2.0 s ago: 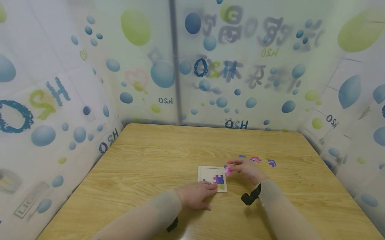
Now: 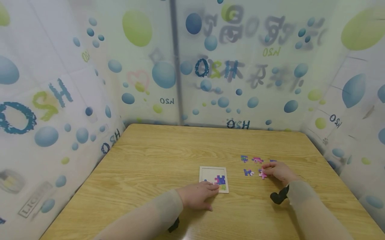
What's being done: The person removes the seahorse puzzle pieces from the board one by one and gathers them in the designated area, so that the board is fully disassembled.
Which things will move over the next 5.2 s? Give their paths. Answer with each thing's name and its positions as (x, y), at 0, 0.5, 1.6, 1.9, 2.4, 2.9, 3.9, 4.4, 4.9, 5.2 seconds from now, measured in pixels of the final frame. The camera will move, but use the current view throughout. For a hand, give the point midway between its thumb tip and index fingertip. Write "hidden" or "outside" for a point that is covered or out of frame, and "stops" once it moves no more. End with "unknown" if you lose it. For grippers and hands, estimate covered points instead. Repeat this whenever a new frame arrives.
right hand: (258, 170) (259, 169) (215, 175) (214, 178) stops

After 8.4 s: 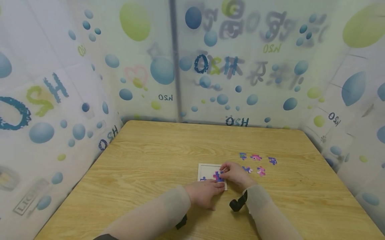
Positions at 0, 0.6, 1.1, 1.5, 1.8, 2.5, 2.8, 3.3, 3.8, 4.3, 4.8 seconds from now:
purple puzzle piece with pink tab: (218, 176) (218, 175) (220, 170) (227, 167) (241, 165) (270, 170) (275, 172) stops
right hand: (217, 174) (217, 173) (220, 168) (227, 164) (240, 162) (270, 168) (274, 170) (276, 172) (265, 167) (230, 167) (216, 175)

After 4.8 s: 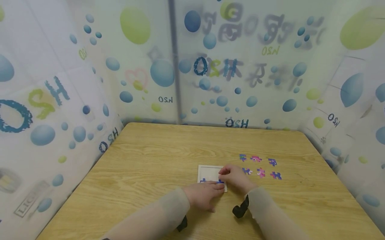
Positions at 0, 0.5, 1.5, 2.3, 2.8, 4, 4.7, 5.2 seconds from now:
left hand: (217, 201) (217, 201) (200, 201) stops
right hand: (216, 176) (216, 178) (216, 177) (199, 182) stops

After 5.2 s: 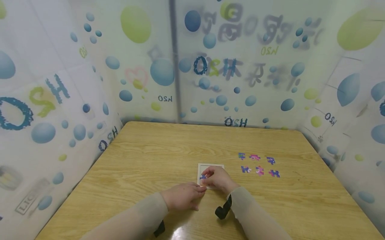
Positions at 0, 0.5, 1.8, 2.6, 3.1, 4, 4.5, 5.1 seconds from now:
blue and peach corner puzzle piece: (203, 181) (203, 180) (203, 180) (203, 179) (206, 175) (239, 176) (249, 183) (247, 183)
right hand: (199, 179) (199, 179) (199, 179) (199, 177) (202, 172) (235, 173) (244, 180) (243, 178)

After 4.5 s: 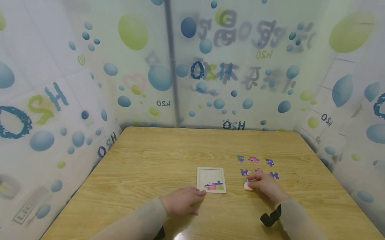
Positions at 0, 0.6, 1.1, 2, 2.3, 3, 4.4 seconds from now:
right hand: (244, 182) (242, 181) (212, 179) (205, 186) stops

